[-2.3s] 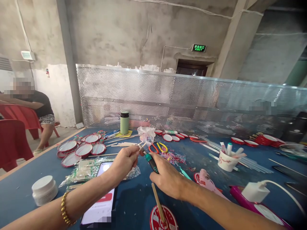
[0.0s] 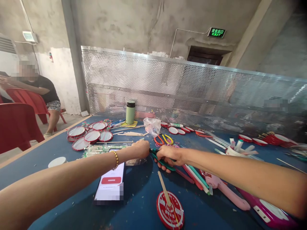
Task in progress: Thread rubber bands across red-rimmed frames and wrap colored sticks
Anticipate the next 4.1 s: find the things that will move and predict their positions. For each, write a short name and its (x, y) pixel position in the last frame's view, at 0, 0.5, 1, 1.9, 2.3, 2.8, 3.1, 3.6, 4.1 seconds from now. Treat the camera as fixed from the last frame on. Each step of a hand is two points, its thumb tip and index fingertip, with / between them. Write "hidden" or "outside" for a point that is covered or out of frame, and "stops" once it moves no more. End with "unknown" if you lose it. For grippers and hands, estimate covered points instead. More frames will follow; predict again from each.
green-handled pliers: (161, 159) (163, 162) (162, 157) (162, 154) (159, 154) (175, 134) (177, 137) (181, 143) (181, 143)
left hand: (149, 154)/(148, 153) (146, 151)/(147, 154) (147, 144)/(149, 148) (146, 143)/(147, 147) (142, 145)/(144, 148) (139, 134)/(140, 136) (156, 147)/(158, 149) (160, 149)/(161, 153) (161, 159)/(164, 163)
right hand: (157, 161)/(156, 162) (159, 162)/(158, 163) (159, 158)/(157, 157) (159, 159)/(158, 157) (156, 159)/(157, 158) (172, 134)/(175, 138) (174, 140)/(175, 137) (216, 145)/(210, 139) (223, 191)/(218, 189)

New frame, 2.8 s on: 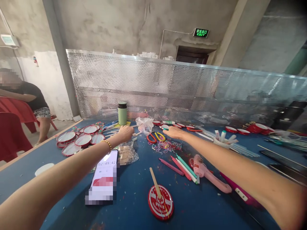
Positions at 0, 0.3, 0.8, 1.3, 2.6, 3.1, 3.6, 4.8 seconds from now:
green-handled pliers: (165, 130) (168, 133) (172, 138) stops
small wooden stick piece: (162, 179) hidden hidden hidden hidden (147, 171) (147, 174) (146, 175)
pink hot glue gun: (207, 174) (207, 174) (207, 174) (202, 169) (178, 160) (178, 164) (178, 166) (176, 164)
left hand: (131, 134)/(133, 135) (148, 144)/(150, 146) (152, 146)/(153, 150) (151, 154)/(154, 158) (141, 177)/(147, 178) (142, 169)/(144, 174) (142, 173)/(143, 178) (142, 174)/(142, 180)
right hand: (163, 131)/(166, 134) (165, 136)/(166, 133) (196, 136)/(192, 132) (209, 178)/(205, 177) (177, 169)/(178, 175) (178, 172)/(190, 191) (178, 174)/(191, 193) (177, 171)/(191, 192)

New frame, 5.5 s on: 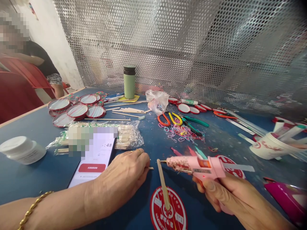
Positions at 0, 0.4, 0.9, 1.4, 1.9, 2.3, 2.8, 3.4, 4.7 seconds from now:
small wooden stick piece: (151, 168) (151, 169) (153, 161) (156, 159) (159, 162) stops
pink hot glue gun: (204, 168) (203, 168) (204, 169) (206, 171) (212, 170) (213, 170) (213, 170) (212, 171) (219, 168)
left hand: (144, 167)/(144, 172) (144, 167)/(144, 173) (145, 161)/(147, 166) (148, 158)/(150, 164) (150, 160)/(153, 165) (152, 160)/(154, 166) (152, 161)/(153, 167) (152, 161)/(154, 167) (149, 178)/(156, 178)
right hand: (203, 179)/(218, 208) (202, 179)/(203, 197) (200, 183)/(198, 196) (204, 180)/(211, 204) (209, 174)/(201, 192) (209, 178)/(206, 198) (209, 177)/(210, 203) (208, 180)/(215, 206) (216, 178)/(209, 193)

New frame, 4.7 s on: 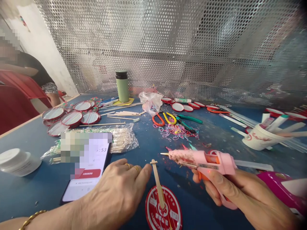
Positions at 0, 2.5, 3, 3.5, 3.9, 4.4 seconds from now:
pink hot glue gun: (209, 162) (242, 175) (239, 172) stops
teal marker: (193, 148) (193, 148) (193, 148) (189, 147) (186, 147) (192, 152)
white marker with green end: hidden (209, 171) (209, 171) (211, 181) (211, 190) (208, 191)
coral red marker: (185, 149) (185, 149) (185, 149) (189, 156) (189, 157) (189, 154)
dark pink marker: (173, 153) (173, 153) (173, 153) (173, 153) (180, 152) (183, 152)
right hand: (206, 172)/(203, 188) (249, 184)/(233, 174) (234, 198)/(206, 168) (188, 165)/(190, 152) (190, 161)/(190, 156) (187, 156)/(190, 148)

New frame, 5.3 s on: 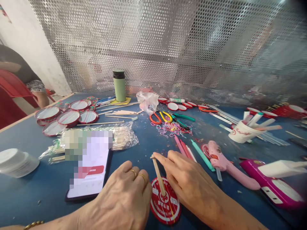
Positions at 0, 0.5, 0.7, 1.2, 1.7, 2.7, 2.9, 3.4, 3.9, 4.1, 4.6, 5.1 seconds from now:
small wooden stick piece: (153, 157) (153, 157) (153, 157) (163, 135) hidden hidden hidden hidden hidden hidden hidden hidden
red-rimmed round frame with stick: (165, 199) (165, 199) (162, 197) (188, 179) (180, 182) (166, 188) (168, 192) (170, 196) (169, 197) (170, 197) stops
left hand: (147, 190)/(144, 196) (130, 179)/(138, 183) (133, 177)/(140, 181) (146, 167)/(149, 167) (162, 170)/(173, 160) (159, 170)/(166, 166) (161, 174)/(169, 169) (163, 177)/(171, 176) (165, 178)/(172, 179) (165, 178)/(173, 178) (167, 177)/(173, 180) (167, 181)/(172, 183)
right hand: (168, 166)/(152, 155) (149, 220)/(157, 162) (149, 213)/(155, 165) (195, 195)/(182, 145) outside/(164, 135) (193, 143)/(182, 142) (188, 149)/(178, 145) (186, 151)/(179, 150) (188, 151)/(180, 153) (188, 150)/(179, 153) (195, 146)/(182, 150) (189, 144)/(177, 156)

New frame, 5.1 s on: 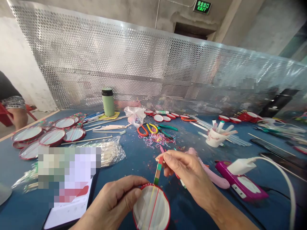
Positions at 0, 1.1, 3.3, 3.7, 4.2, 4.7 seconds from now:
small wooden stick piece: hidden (149, 148) (139, 155) stops
red-rimmed round frame with stick: (151, 208) (147, 192) (141, 203) (141, 203) (141, 204) (140, 206)
left hand: (146, 188)/(153, 191) (141, 175)/(150, 173) (131, 157)/(128, 165) (124, 151)/(120, 159) (109, 139)/(107, 144) (96, 126)/(93, 130)
right hand: (164, 153)/(157, 165) (162, 154)/(156, 167) (143, 200)/(153, 211) (144, 199)/(153, 211) (142, 202)/(155, 213) (143, 205)/(154, 214)

